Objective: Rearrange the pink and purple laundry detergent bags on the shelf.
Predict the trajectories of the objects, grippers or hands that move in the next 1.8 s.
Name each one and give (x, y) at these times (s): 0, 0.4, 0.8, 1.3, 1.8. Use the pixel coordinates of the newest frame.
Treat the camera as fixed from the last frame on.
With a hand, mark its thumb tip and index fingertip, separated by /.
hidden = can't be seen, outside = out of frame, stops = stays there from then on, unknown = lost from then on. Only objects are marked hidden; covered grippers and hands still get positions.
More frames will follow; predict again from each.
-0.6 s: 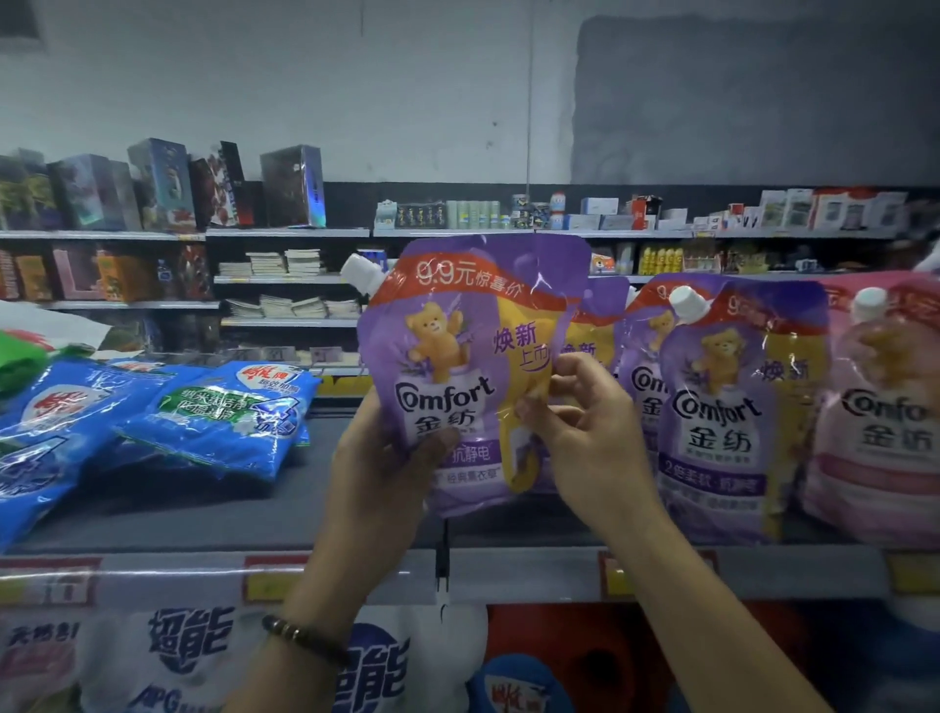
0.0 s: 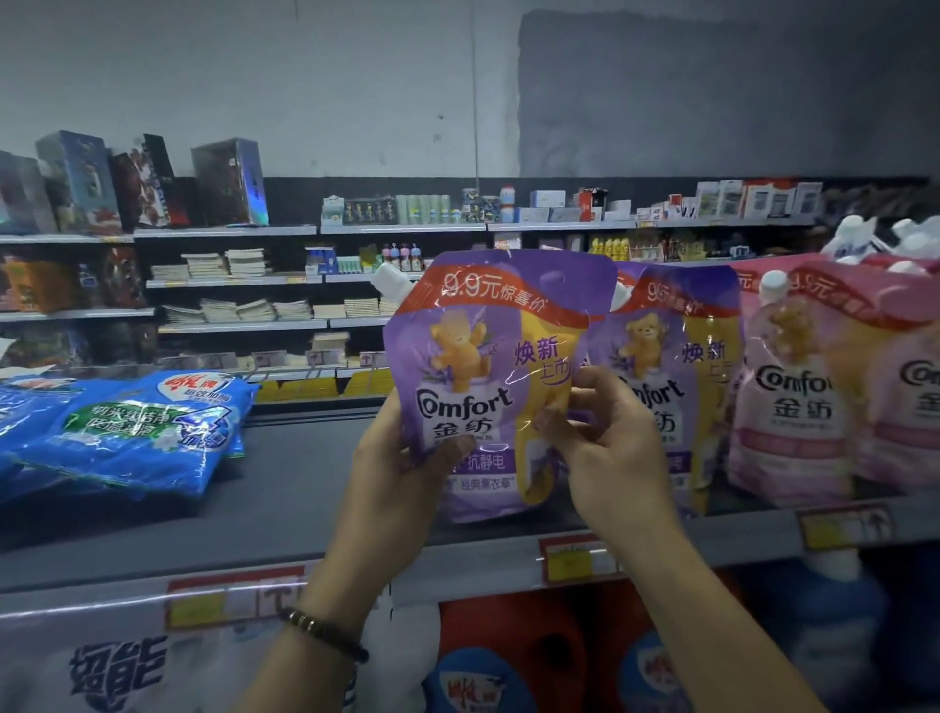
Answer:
purple Comfort detergent pouch: (493, 382) (507, 399) (508, 395) (509, 396) (518, 404)
left hand: (466, 448)/(453, 395) (486, 460)/(477, 411) (526, 493)/(479, 413) (514, 497)/(470, 429) (473, 447)/(427, 425)
right hand: (539, 410)/(546, 394) (555, 430)/(563, 424) (553, 451)/(559, 428) (550, 464)/(553, 452) (570, 492)/(575, 448)

